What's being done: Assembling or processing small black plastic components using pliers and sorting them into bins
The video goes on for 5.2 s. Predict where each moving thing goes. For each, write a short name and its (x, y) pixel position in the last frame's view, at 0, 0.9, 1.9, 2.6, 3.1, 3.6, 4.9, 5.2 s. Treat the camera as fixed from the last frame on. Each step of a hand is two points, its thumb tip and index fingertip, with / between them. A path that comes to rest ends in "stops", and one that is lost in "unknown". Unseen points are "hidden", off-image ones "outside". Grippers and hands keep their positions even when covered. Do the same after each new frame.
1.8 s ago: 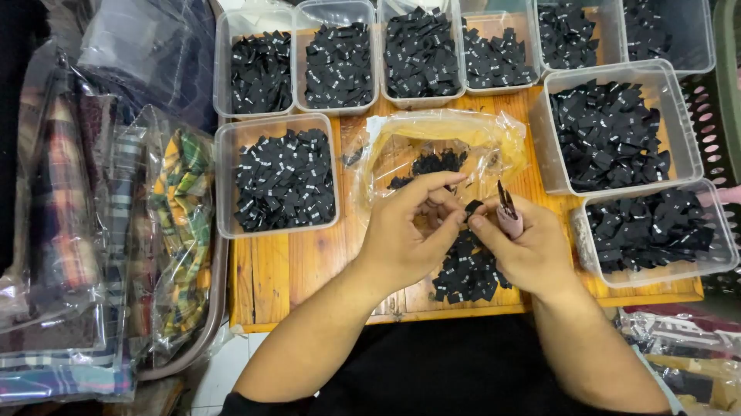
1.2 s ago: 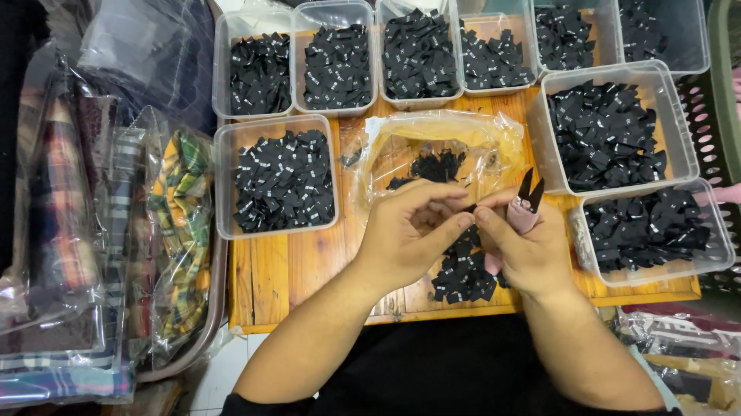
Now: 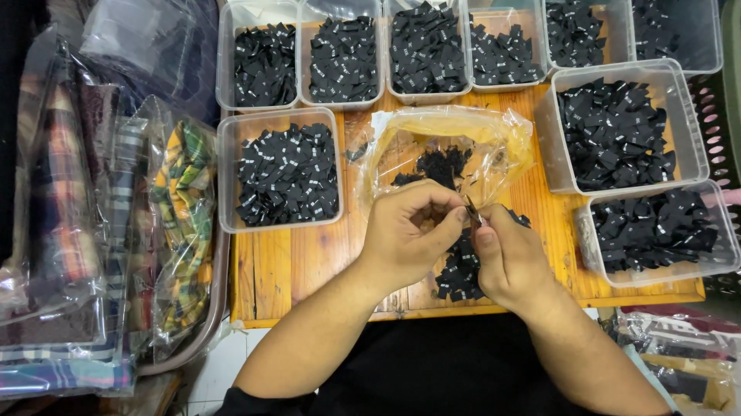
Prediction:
pink-handled thread snips: (478, 221) (475, 218) (473, 216) (471, 215) (470, 215) (471, 214) (465, 206) (508, 203)
small black label: (468, 208) (465, 206) (461, 203) stops
left hand: (465, 208)/(466, 212) (462, 209)/(464, 211) (460, 204)/(461, 204) (459, 201)/(461, 204) (457, 201)/(459, 203) (456, 204)/(458, 208) (448, 201)/(453, 203) (453, 203)/(459, 200)
right hand: (486, 223)/(471, 231) (483, 222)/(468, 232) (485, 221)/(465, 231) (484, 222)/(466, 230) (483, 223)/(467, 232) (481, 219)/(468, 227) (472, 210)/(470, 233) (503, 205)/(490, 220)

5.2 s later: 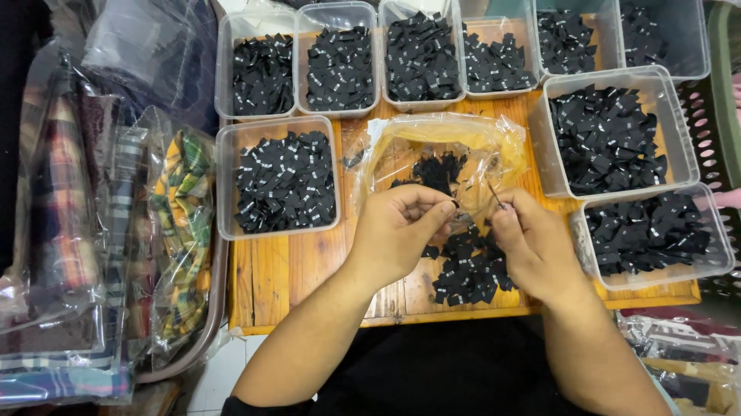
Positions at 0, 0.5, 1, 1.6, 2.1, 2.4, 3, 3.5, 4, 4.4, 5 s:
pink-handled thread snips: (504, 207) (517, 214) (523, 220) (648, 143) (694, 43) (698, 36) (528, 226) (510, 218) (544, 220) (548, 228) (542, 235)
small black label: (454, 205) (449, 208) (472, 215) hidden hidden hidden hidden hidden hidden hidden hidden
small black label: hidden hidden hidden hidden hidden hidden hidden hidden (511, 216) (506, 225) (492, 232)
left hand: (449, 208)/(454, 205) (431, 202)/(455, 195) (464, 221)/(477, 206) (455, 207)/(459, 181) (453, 209)/(464, 182) (452, 206)/(461, 182) (441, 199)/(428, 213) (458, 215)/(440, 204) (447, 205)/(426, 230) (490, 236)/(491, 220) (485, 242)/(492, 209)
right hand: (499, 210)/(487, 224) (486, 215)/(483, 202) (483, 224)/(489, 209) (603, 138)/(596, 136) (672, 56)/(668, 67) (677, 56)/(672, 50) (515, 234)/(519, 229) (504, 231)/(513, 220) (517, 223)/(521, 217) (518, 232)/(516, 229) (501, 241)/(501, 231)

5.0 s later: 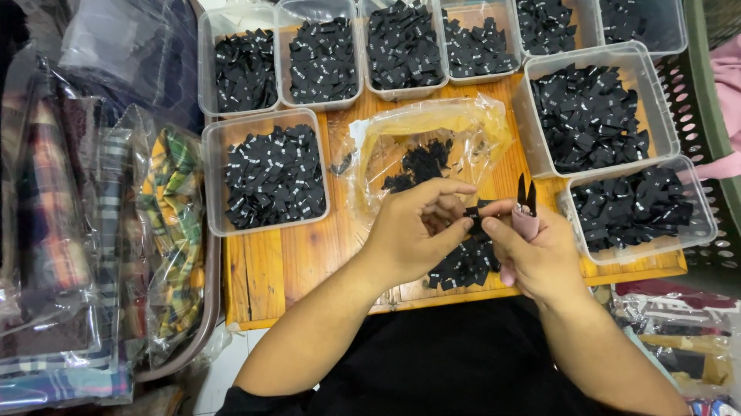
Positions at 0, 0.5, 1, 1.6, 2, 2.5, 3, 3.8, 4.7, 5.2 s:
pink-handled thread snips: (526, 215) (529, 204) (519, 202) (515, 204) (508, 203) (472, 216) (470, 215) (473, 212) (466, 212) (466, 210)
small black label: (476, 214) (481, 204) (471, 201) (461, 208) (455, 196) stops
left hand: (469, 223)/(474, 190) (448, 207)/(456, 178) (463, 215)/(464, 191) (455, 215)/(456, 207) (451, 201)/(453, 192) (448, 196)/(450, 192) (450, 199)/(450, 193) (450, 201)/(450, 197) stops
right hand: (486, 223)/(486, 213) (487, 211)/(486, 206) (478, 207)/(475, 202) (470, 208)/(469, 197) (475, 203)/(465, 190) (480, 222)/(468, 226) (476, 220)/(467, 223) (479, 217)/(470, 224) (471, 215)/(467, 224) (473, 213)/(464, 223)

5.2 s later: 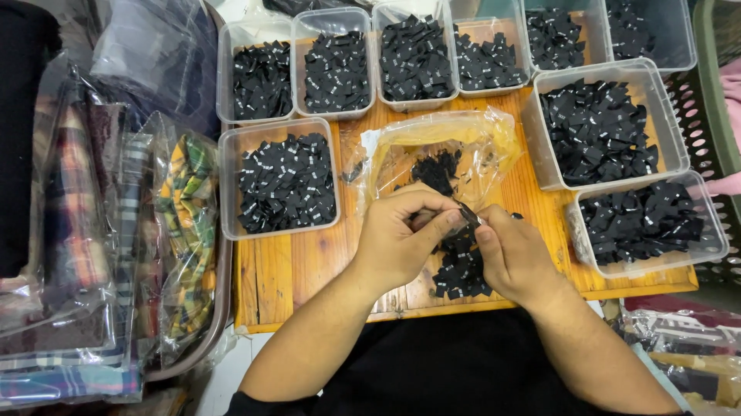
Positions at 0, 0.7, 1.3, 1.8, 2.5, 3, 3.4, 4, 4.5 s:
pink-handled thread snips: (476, 221) (481, 216) (499, 215) (510, 211) (510, 211) (510, 212) (475, 216) (472, 215) (471, 210)
left hand: (461, 214)/(460, 210) (465, 213)/(466, 207) (459, 204)/(456, 192) (459, 209)/(457, 188) (464, 214)/(465, 202) (467, 218)/(468, 204) (455, 206)/(457, 199) stops
right hand: (483, 223)/(474, 233) (491, 219)/(476, 234) (463, 218)/(464, 204) (472, 214)/(471, 212) (476, 216)/(476, 208) (474, 210)/(473, 206) (482, 222)/(472, 227) (475, 221)/(470, 224) (478, 215)/(472, 225)

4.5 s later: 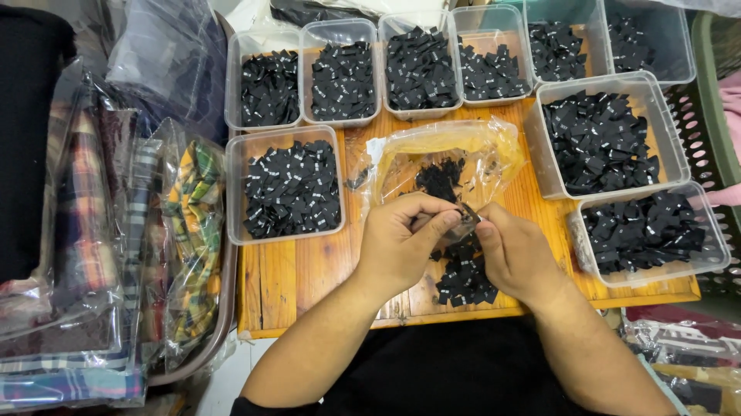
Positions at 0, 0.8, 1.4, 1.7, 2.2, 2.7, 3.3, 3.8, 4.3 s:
pink-handled thread snips: (475, 217) (473, 212) (485, 208) (502, 216) (511, 200) (590, 180) (727, 53) (677, 51) (539, 189)
small black label: (461, 213) (454, 206) (458, 206) (459, 206) (462, 206) (520, 188) hidden hidden hidden
small black label: hidden hidden hidden hidden hidden (426, 214) hidden hidden (445, 207)
left hand: (465, 215)/(466, 209) (462, 210)/(465, 202) (421, 195)/(429, 183) (438, 206)/(442, 189) (424, 200)/(443, 182) (425, 222)/(447, 181) (432, 211)/(452, 187) (437, 209)/(452, 188) (444, 204)/(451, 186)
right hand: (482, 222)/(476, 232) (477, 219)/(470, 225) (481, 216)/(480, 195) (466, 217)/(468, 188) (472, 203)/(472, 199) (540, 181)/(541, 190) (689, 58)/(684, 64) (654, 53)/(657, 44) (501, 191)/(489, 184)

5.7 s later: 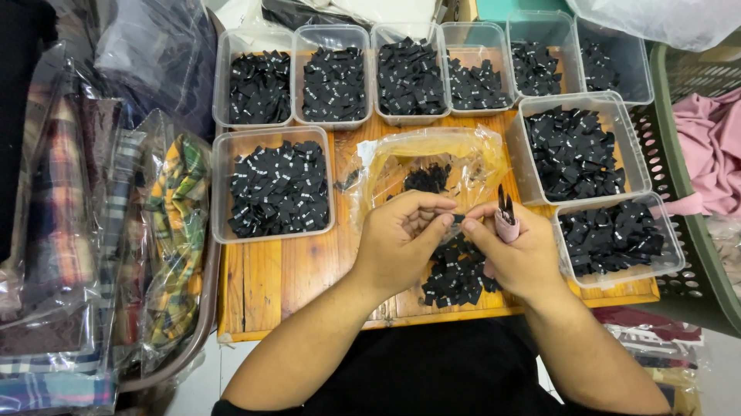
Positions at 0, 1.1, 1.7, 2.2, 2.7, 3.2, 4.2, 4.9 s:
pink-handled thread snips: (506, 221) (469, 233) (469, 234) (469, 234) (467, 235) (473, 238) (487, 239) (508, 235)
small black label: (459, 218) (456, 227) (460, 228) (458, 228) (458, 228) (463, 232) stops
left hand: (449, 212)/(454, 199) (455, 227)/(456, 224) (459, 226)/(458, 226) (457, 226)/(459, 224) (457, 227)/(458, 227) (460, 232)/(462, 229) (463, 230)/(467, 227) (451, 221)/(472, 224)
right hand: (467, 224)/(468, 215) (475, 235)/(464, 247) (476, 240)/(466, 250) (474, 241)/(467, 249) (472, 243)/(468, 250) (478, 244)/(471, 252) (494, 246)/(477, 260) (479, 234)/(476, 231)

